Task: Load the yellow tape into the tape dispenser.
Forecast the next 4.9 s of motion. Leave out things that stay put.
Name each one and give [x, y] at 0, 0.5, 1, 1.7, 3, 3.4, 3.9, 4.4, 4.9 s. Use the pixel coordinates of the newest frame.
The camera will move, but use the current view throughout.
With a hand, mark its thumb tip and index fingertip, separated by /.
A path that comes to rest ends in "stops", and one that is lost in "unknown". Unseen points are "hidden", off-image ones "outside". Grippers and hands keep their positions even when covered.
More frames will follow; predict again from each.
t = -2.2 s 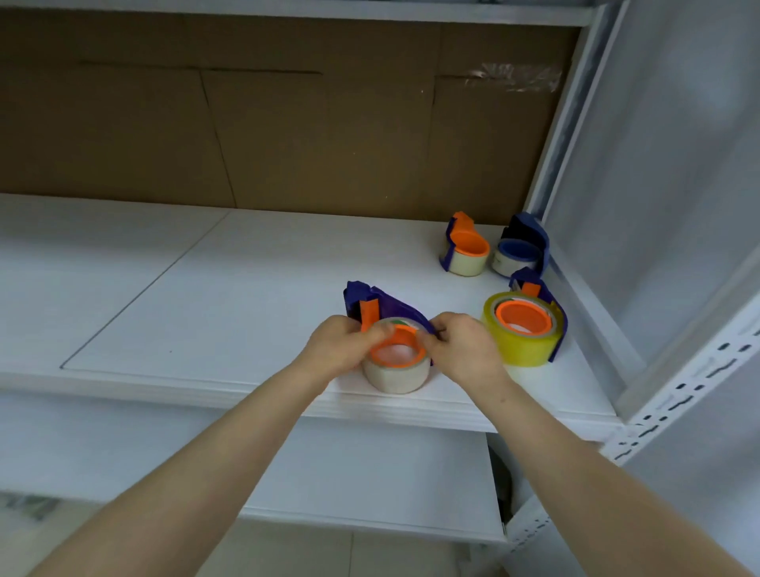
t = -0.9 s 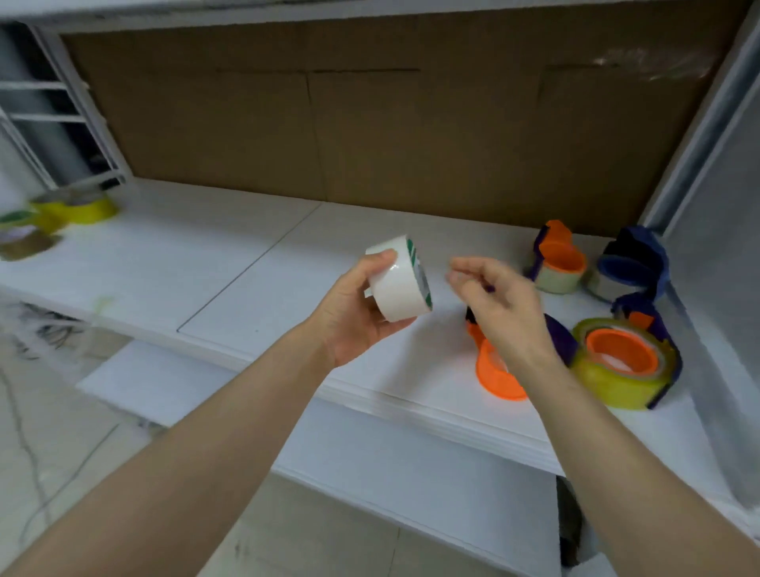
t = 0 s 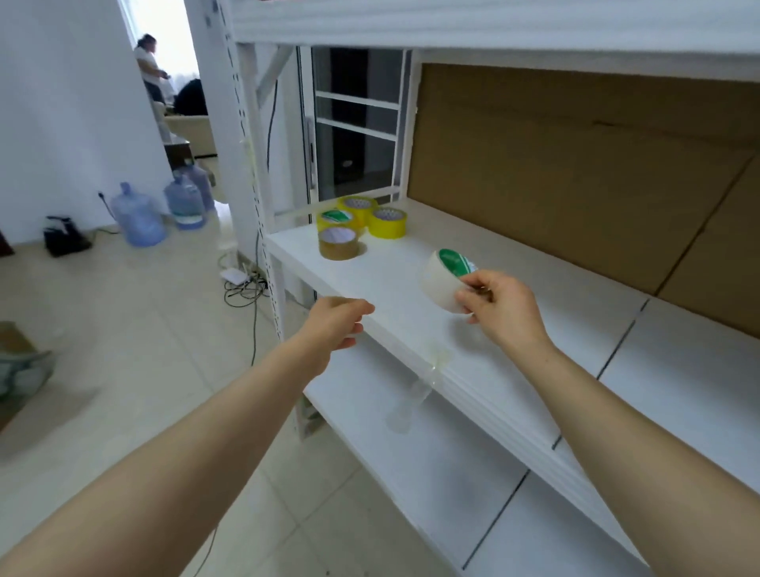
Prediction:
white tape roll with green core: [450, 280] [379, 226] [365, 225] [366, 229] hidden hidden hidden hidden hidden
yellow tape roll with green core: [336, 221] [336, 221] [340, 221] [407, 204] outside outside hidden hidden outside
left hand: [372, 304]/[367, 309] [316, 237]/[318, 233] [321, 221]/[336, 207] [396, 201]/[401, 200] outside unknown
right hand: [459, 294]/[455, 286] [390, 233]/[386, 236] [382, 226]/[380, 213] [433, 244]/[428, 231] outside outside unknown

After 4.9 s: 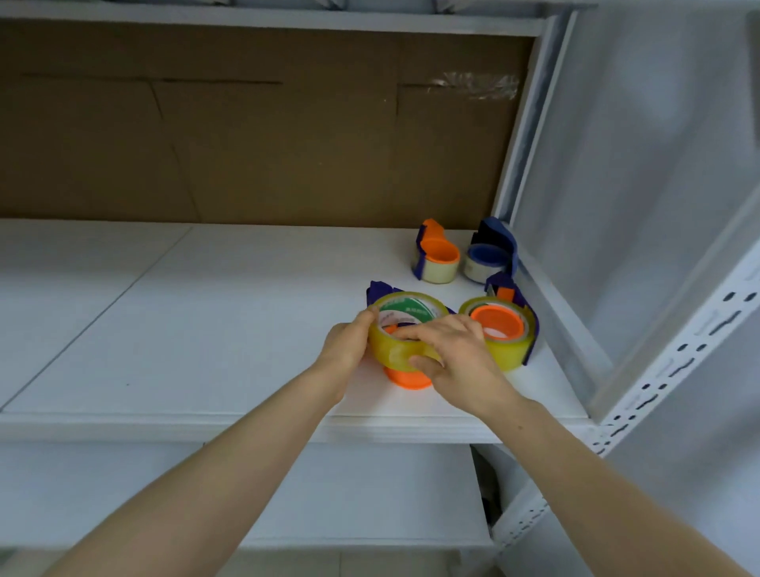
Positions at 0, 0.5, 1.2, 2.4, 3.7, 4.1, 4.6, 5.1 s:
large purple and orange tape dispenser: [401, 333] [410, 323] [393, 296] [397, 297] [391, 298] [390, 298] [380, 297] [388, 296]
yellow tape roll with green core: [407, 330] [419, 357] [385, 347] [388, 349] [378, 352] [376, 353] [376, 355] [371, 339]
left hand: [373, 300]/[388, 331] [388, 331]/[382, 351] [376, 317]/[401, 322] [387, 327]/[396, 339] [370, 333]/[386, 340] [367, 331]/[385, 336] [389, 354]/[395, 341] [380, 292]/[378, 326]
right hand: [410, 357]/[392, 328] [441, 326]/[448, 286] [403, 330]/[404, 318] [403, 340]/[400, 335] [385, 336]/[384, 335] [390, 316]/[395, 297] [382, 319]/[390, 320] [389, 278]/[389, 278]

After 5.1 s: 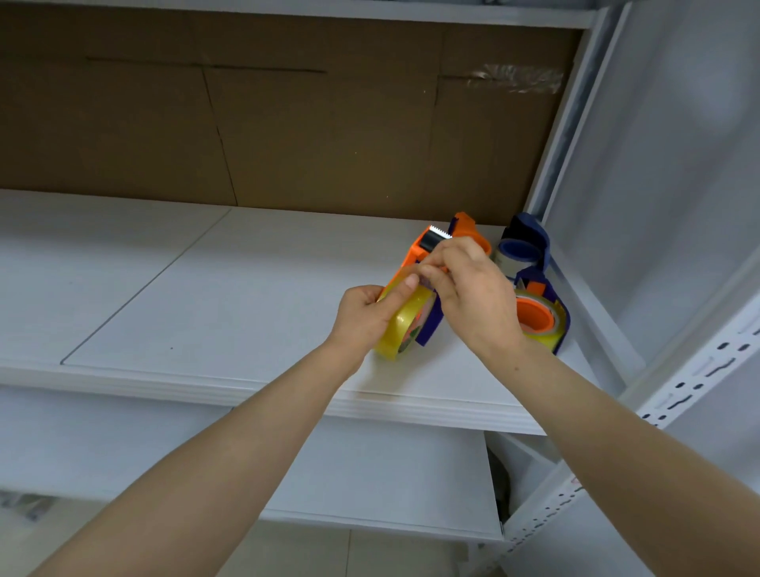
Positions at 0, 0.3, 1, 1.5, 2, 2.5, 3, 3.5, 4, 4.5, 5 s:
large purple and orange tape dispenser: [420, 281] [422, 286] [434, 290] [436, 300] [441, 301] [442, 299] [428, 307] [414, 307] [413, 306] [417, 305] [414, 259]
yellow tape roll with green core: [404, 319] [406, 324] [409, 331] [407, 335] [410, 334] [404, 334] [390, 344] [384, 344] [386, 340] [388, 339] [409, 297]
left hand: [415, 275]/[410, 307] [414, 311]/[417, 308] [420, 308]/[416, 312] [416, 284]/[413, 312] [425, 307]/[419, 317] [419, 300]/[413, 312] [401, 287]/[392, 323] [382, 291]/[382, 322] [385, 284]/[385, 314] [387, 282]/[387, 309] [370, 262]/[390, 282]
right hand: [425, 260]/[424, 261] [413, 285]/[420, 266] [450, 246]/[450, 255] [450, 267]/[455, 277] [455, 246]/[461, 252] [470, 232]/[475, 242] [450, 251]/[456, 269] [436, 291]/[422, 293] [404, 269]/[411, 281] [409, 262]/[417, 279] [414, 303]/[431, 287]

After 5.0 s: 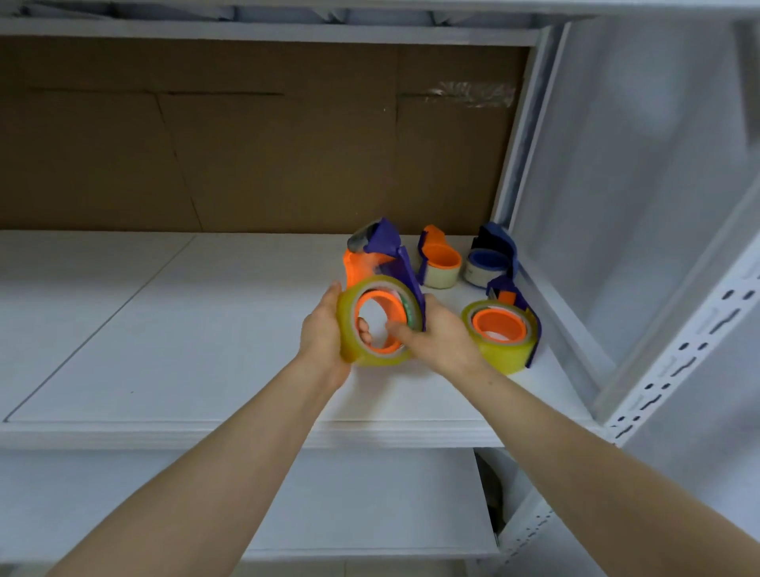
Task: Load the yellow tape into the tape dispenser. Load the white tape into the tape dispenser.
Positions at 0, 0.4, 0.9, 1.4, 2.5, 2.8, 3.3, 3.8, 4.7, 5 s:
large purple and orange tape dispenser: [382, 280] [398, 305] stops
yellow tape roll with green core: [379, 320] [417, 330] stops
small orange and blue tape dispenser: [437, 251] [437, 251] [424, 243] [321, 218] [315, 330] [334, 346] [328, 343] [308, 295] [304, 293] [278, 326]
cream tape roll with white core: [441, 272] [441, 272] [434, 275] [327, 237] [338, 315] [341, 347] [339, 353] [428, 259] [444, 277] [444, 277]
left hand: [338, 285]/[359, 305] [332, 257]/[347, 281] [314, 258]/[325, 273] [268, 262]/[276, 258] [341, 338]/[335, 338] [319, 325]/[327, 339] [333, 348]/[333, 342] [269, 286]/[268, 283] [267, 292]/[274, 291] [232, 346]/[246, 343]
right hand: [386, 324]/[402, 305] [435, 307]/[432, 298] [416, 261]/[430, 249] [343, 239]/[340, 236] [338, 321]/[342, 317] [341, 369]/[341, 354] [340, 363]/[349, 354] [450, 248]/[444, 238] [328, 276]/[348, 281] [305, 317]/[308, 326]

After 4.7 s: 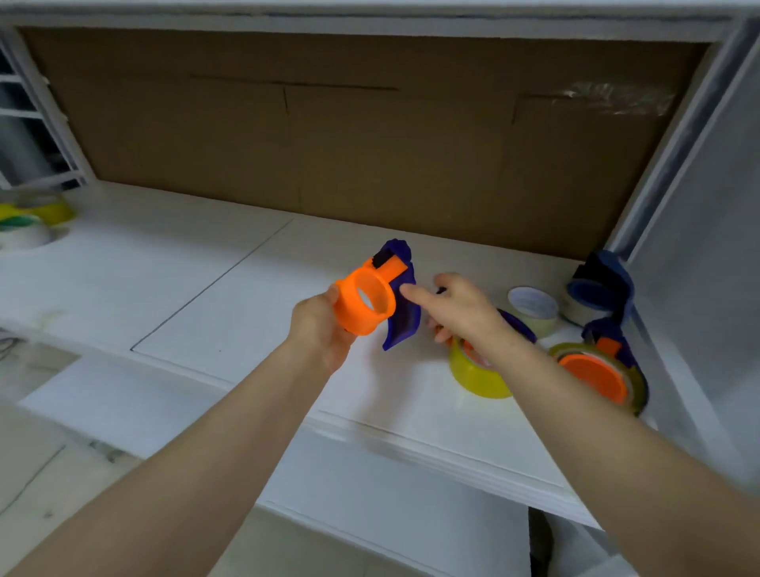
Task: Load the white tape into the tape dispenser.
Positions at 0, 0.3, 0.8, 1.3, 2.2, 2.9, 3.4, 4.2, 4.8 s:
small orange and blue tape dispenser: [378, 295] [348, 322] [391, 338] [391, 338] [391, 338] [391, 338] [377, 350] [411, 349] [400, 337]
yellow tape roll with patterned core: [47, 209] [47, 209] [47, 209] [47, 209] [37, 207] [114, 213] [322, 440] [526, 343] [513, 337]
left hand: [342, 290]/[349, 289] [303, 335]/[315, 334] [115, 321]/[132, 308] outside outside [72, 218]/[96, 210] [287, 345]/[310, 338] [430, 324]/[434, 322] [455, 374]/[397, 320]
right hand: [404, 285]/[423, 292] [374, 320]/[375, 329] [201, 295]/[215, 287] [2, 240]/outside [10, 204]/[38, 205] [70, 199]/[92, 196] [299, 406]/[309, 398] [542, 323]/[557, 320] [553, 323]/[531, 309]

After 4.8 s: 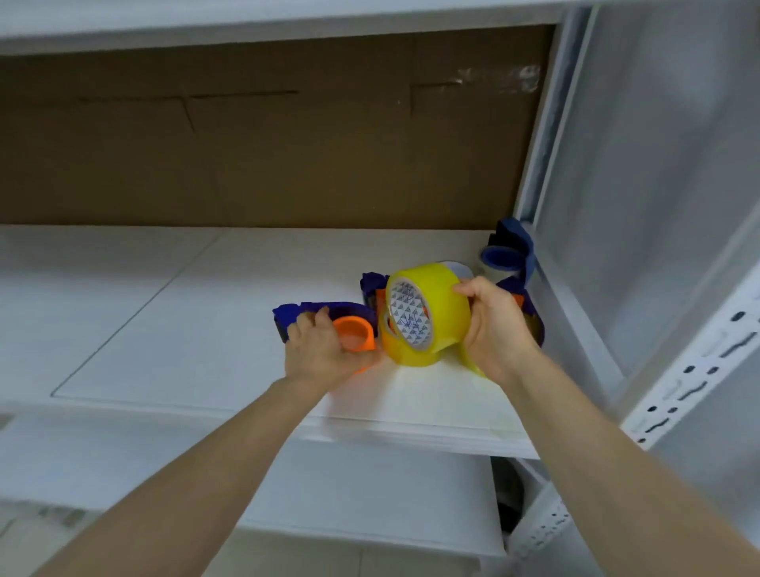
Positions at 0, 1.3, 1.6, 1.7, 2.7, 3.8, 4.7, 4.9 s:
small orange and blue tape dispenser: [332, 328] [291, 366] [306, 343] [307, 342] [308, 339] [299, 366] [291, 363] [293, 363]
yellow tape roll with patterned core: [427, 308] [290, 350] [308, 365] [312, 366] [307, 365] [313, 354] stops
left hand: [383, 352]/[325, 313] [262, 341]/[273, 329] [301, 358]/[281, 316] [316, 364]/[302, 326] [269, 351]/[270, 336] [299, 332]/[312, 334] [321, 373]/[324, 350] [319, 369]/[322, 341]
right hand: [452, 288]/[434, 280] [300, 362]/[274, 342] [331, 378]/[317, 307] [342, 381]/[329, 314] [296, 407]/[303, 325] [315, 376]/[307, 341] [322, 343]/[318, 334] [317, 316]/[317, 312]

